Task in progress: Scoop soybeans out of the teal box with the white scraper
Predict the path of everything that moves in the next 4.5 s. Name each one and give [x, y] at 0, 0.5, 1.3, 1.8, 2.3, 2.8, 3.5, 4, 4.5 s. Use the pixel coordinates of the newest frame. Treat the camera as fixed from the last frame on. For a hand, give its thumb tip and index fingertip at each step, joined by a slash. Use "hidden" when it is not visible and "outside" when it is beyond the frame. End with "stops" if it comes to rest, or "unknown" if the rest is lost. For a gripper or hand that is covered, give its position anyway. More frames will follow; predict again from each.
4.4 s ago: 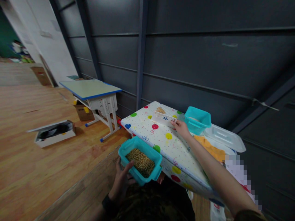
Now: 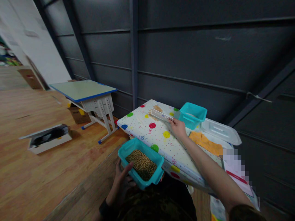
white slotted scraper: [161, 116] [166, 123] [163, 136] [161, 136] [160, 140] [157, 131] [162, 122] [165, 154] [162, 118]
right hand: [169, 120]/[167, 121] [174, 128]/[172, 127] [175, 143]/[170, 143] [171, 144]/[166, 144] [170, 145]/[173, 155] [167, 137]/[163, 137] [170, 125]/[169, 129] [175, 160]/[167, 156] [171, 122]/[169, 126]

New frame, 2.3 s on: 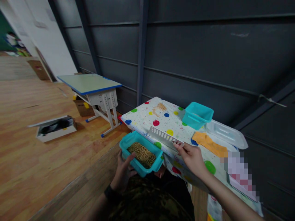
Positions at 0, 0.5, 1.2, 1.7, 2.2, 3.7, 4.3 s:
teal box with soybeans: [141, 153] [141, 154] [141, 153] [145, 157] [144, 156] [144, 156] [148, 157]
white slotted scraper: [164, 138] [161, 129] [166, 120] [169, 152] [167, 116] [166, 126] [176, 143]
left hand: [136, 151]/[125, 147] [136, 151]/[124, 148] [136, 151]/[125, 147] [139, 154]/[128, 151] [138, 154]/[128, 150] [139, 153]/[128, 150] [143, 154]/[132, 150]
right hand: [174, 143]/[176, 153] [171, 135]/[166, 135] [174, 123]/[173, 127] [179, 158]/[170, 153] [175, 121]/[173, 124] [174, 130]/[170, 130] [187, 154]/[183, 151]

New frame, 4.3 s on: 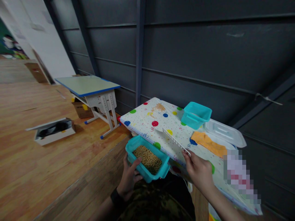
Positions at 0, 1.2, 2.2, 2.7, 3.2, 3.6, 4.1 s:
white slotted scraper: [175, 144] [166, 127] [142, 123] [155, 106] [158, 111] [162, 107] [164, 110]
left hand: [142, 155]/[131, 151] [138, 154]/[128, 150] [137, 155]/[127, 152] [137, 155]/[125, 153] unknown
right hand: [185, 154]/[182, 151] [176, 127]/[173, 129] [150, 127]/[147, 127] [159, 108]/[158, 113] [161, 114]/[159, 119] [164, 110]/[162, 111] [166, 112]/[163, 115]

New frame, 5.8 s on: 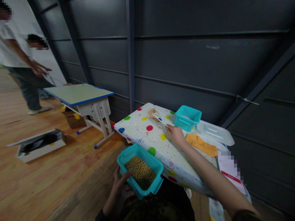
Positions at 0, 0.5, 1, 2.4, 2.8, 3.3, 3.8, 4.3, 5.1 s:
teal box with soybeans: [140, 171] [139, 172] [138, 167] [136, 163] [136, 164] [140, 165] stops
white slotted scraper: [160, 120] [164, 128] [160, 127] [162, 128] [160, 130] [159, 137] [152, 143] [162, 121] [156, 123]
left hand: [133, 167]/[121, 166] [132, 171]/[125, 164] [131, 166]/[125, 161] [129, 162]/[124, 158] [129, 161]/[125, 158] [134, 163]/[126, 158] stops
right hand: [167, 128]/[165, 129] [172, 137]/[170, 138] [169, 137]/[168, 139] [171, 135]/[170, 138] [168, 139]/[166, 140] [168, 143]/[167, 147] [164, 148]/[165, 155] [169, 126]/[168, 131] [164, 126]/[164, 130]

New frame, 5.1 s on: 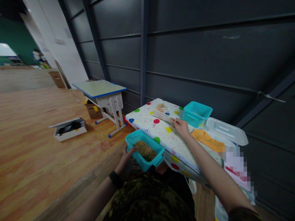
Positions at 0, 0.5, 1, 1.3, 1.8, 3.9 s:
white slotted scraper: [163, 117] [163, 116] [162, 119] [162, 119] hidden [168, 121]

